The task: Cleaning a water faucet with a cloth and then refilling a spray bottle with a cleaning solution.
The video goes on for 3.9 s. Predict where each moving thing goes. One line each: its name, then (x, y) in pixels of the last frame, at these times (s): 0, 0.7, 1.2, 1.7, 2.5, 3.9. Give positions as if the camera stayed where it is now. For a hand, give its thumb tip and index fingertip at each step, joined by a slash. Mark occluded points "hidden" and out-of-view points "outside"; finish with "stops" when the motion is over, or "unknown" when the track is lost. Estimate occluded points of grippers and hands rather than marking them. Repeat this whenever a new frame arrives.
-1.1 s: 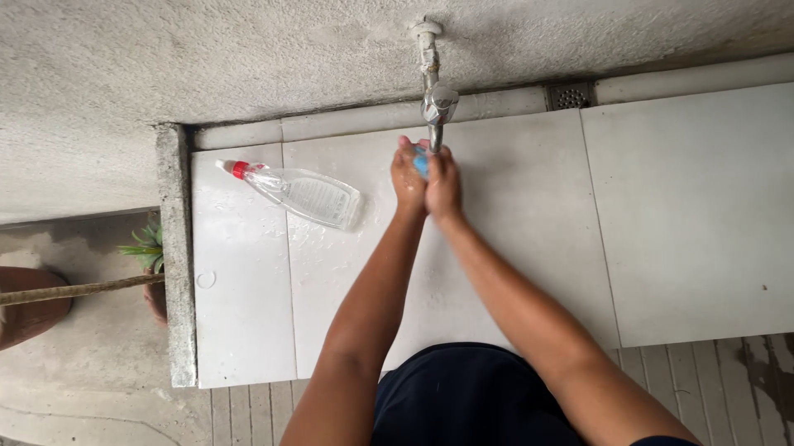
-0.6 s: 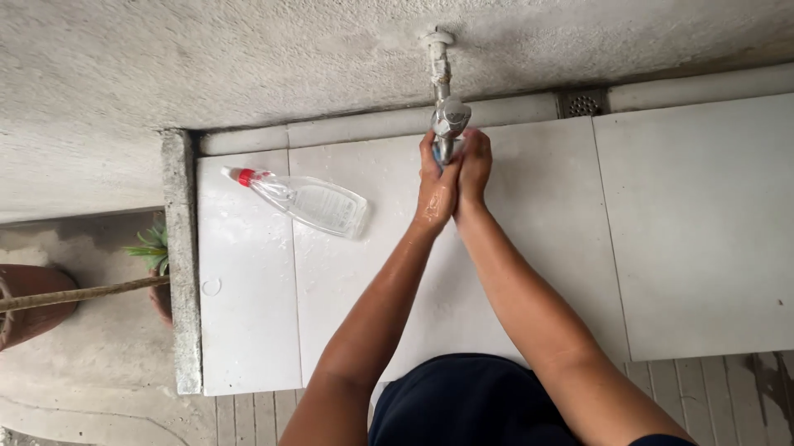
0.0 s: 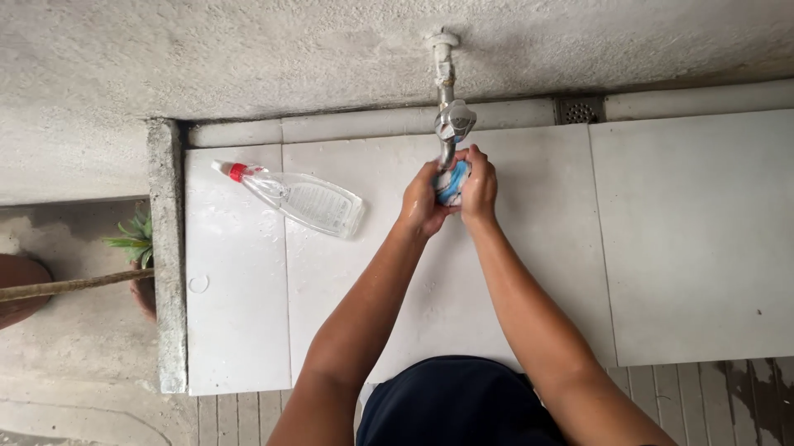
blue and white cloth: (452, 183) (428, 197) (375, 244) (390, 284) (368, 304) outside
left hand: (442, 161)/(451, 162) (422, 171)/(431, 167) (365, 227)/(390, 239) (368, 284)/(380, 264) (352, 312)/(348, 283) outside
right hand: (474, 150)/(456, 169) (419, 136)/(453, 115) (387, 237)/(370, 228) (394, 275)/(369, 268) (348, 279)/(367, 300) (261, 441)/(257, 439)

